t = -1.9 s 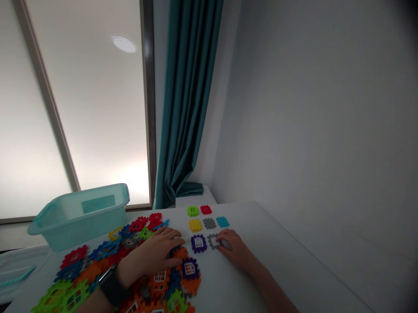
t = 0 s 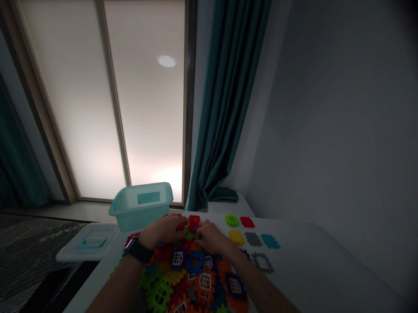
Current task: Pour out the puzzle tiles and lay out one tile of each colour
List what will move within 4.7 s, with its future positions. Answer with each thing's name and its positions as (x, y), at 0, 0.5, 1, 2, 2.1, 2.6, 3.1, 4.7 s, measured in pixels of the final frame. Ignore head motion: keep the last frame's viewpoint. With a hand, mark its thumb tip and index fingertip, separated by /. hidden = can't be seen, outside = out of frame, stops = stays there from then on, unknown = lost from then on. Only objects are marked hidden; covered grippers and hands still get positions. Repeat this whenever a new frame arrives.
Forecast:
solid orange square tile: hidden (196, 234) (199, 223) (203, 220) (203, 220) (203, 220) (203, 213) (203, 218)
left hand: (184, 236)/(190, 227) (192, 236)/(192, 237) (195, 218)/(196, 217) (197, 227)/(200, 213) (197, 227)/(200, 213) (199, 229)/(201, 216) (196, 220)/(197, 207) (196, 226)/(199, 211)
right hand: (197, 241)/(197, 244) (200, 228)/(199, 233) (204, 221)/(204, 226) (210, 229)/(204, 217) (211, 229)/(204, 218) (212, 228)/(204, 226) (209, 216)/(207, 217) (212, 227)/(207, 220)

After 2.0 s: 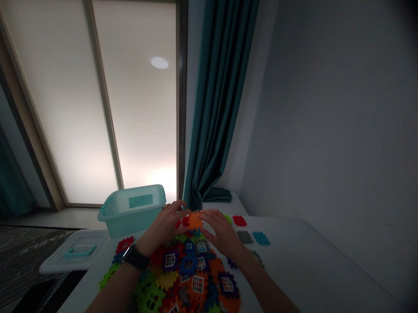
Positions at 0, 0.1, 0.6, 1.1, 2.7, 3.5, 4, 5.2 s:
solid orange square tile: (195, 221) (195, 221) (195, 221) (195, 214) (195, 219) (197, 230) (197, 226) (210, 233)
left hand: (190, 228)/(192, 214) (190, 228)/(193, 214) (191, 230)/(193, 217) (189, 222)/(189, 208) (189, 227)/(192, 212) (194, 222)/(191, 235) (190, 220)/(193, 236) (206, 242)/(204, 229)
right hand: (203, 229)/(196, 218) (203, 230)/(196, 218) (204, 228)/(196, 227) (201, 216)/(199, 217) (204, 227)/(199, 221) (202, 221)/(201, 227) (204, 221)/(201, 225) (217, 243)/(212, 233)

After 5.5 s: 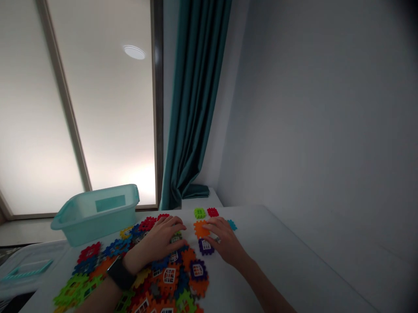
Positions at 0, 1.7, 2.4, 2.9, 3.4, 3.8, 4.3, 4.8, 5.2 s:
solid orange square tile: (202, 229) (243, 224) stops
left hand: (185, 241)/(188, 233) (192, 238)/(195, 234) (191, 239)/(196, 237) (190, 239)/(195, 236) (192, 238)/(194, 233) (169, 244)/(173, 231) (142, 245)/(149, 238) (142, 253)/(150, 243) (142, 254)/(150, 244)
right hand: (206, 237)/(202, 229) (248, 230)/(241, 225) (247, 235)/(239, 227) (247, 236)/(239, 227) (239, 234)/(231, 225) (208, 232)/(200, 224) (181, 237)/(175, 235) (178, 226)/(172, 222) (178, 227)/(172, 225)

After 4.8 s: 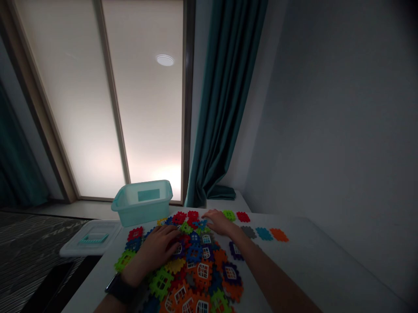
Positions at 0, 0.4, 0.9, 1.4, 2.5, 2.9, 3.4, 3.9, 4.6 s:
light blue triangular tile: (202, 224) (202, 225) (204, 222) (203, 230) (200, 251) (200, 250) (200, 243) (200, 242) (193, 249)
left hand: (177, 244)/(183, 236) (177, 244)/(184, 237) (177, 244)/(184, 238) (188, 238)/(189, 232) (192, 255)/(191, 231) (185, 244)/(189, 242) (188, 244)/(191, 243) (192, 245)/(188, 252) (186, 235)/(182, 244)
right hand: (208, 225)/(201, 220) (207, 226)/(201, 223) (209, 221)/(206, 220) (210, 240)/(208, 236) (212, 251)/(205, 246) (215, 249)/(208, 244) (213, 246)/(208, 251) (215, 249)/(208, 242) (208, 256)/(202, 254)

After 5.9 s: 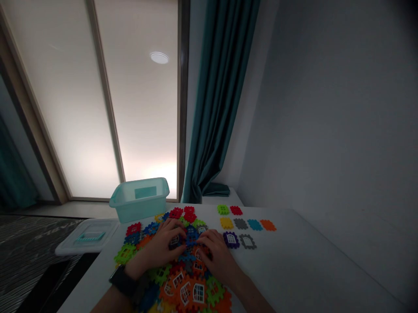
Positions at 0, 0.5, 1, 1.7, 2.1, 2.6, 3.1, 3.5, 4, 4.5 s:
light blue triangular tile: (191, 246) (186, 242) (187, 240) (190, 253) (196, 246) (194, 244) (212, 247) (246, 265) (242, 268) (241, 270)
left hand: (185, 248)/(186, 243) (182, 233)/(182, 237) (184, 225)/(180, 236) (188, 235)/(186, 243) (193, 274)/(195, 229) (193, 264)/(193, 230) (195, 255)/(198, 232) (218, 277)/(226, 260) (230, 307)/(233, 286) (225, 303)/(232, 286)
right hand: (202, 251)/(197, 248) (196, 248)/(195, 252) (195, 250)/(193, 245) (199, 257)/(192, 247) (206, 253)/(198, 241) (200, 254)/(194, 244) (217, 251)/(209, 244) (250, 273)/(241, 265) (246, 278)/(238, 271) (244, 280)/(237, 274)

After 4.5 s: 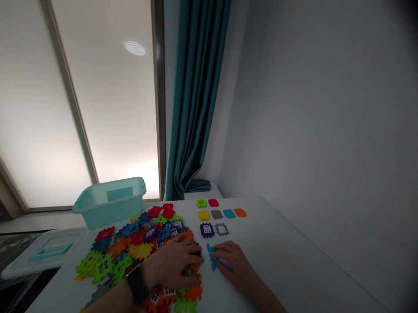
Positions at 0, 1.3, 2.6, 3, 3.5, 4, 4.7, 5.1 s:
purple tile with white window: hidden (194, 249) (166, 233) (166, 230) stops
left hand: (198, 288)/(205, 271) (175, 256)/(183, 248) (168, 245)/(167, 224) (165, 240)/(165, 221) (160, 235)/(163, 227) (166, 233)/(162, 238) (165, 237)/(163, 221) (166, 238)/(165, 222)
right hand: (218, 264)/(211, 260) (201, 260)/(194, 250) (178, 241)/(172, 227) (177, 240)/(172, 230) (178, 237)/(176, 227) (178, 230)/(177, 230) (178, 239)/(173, 228) (180, 237)/(172, 232)

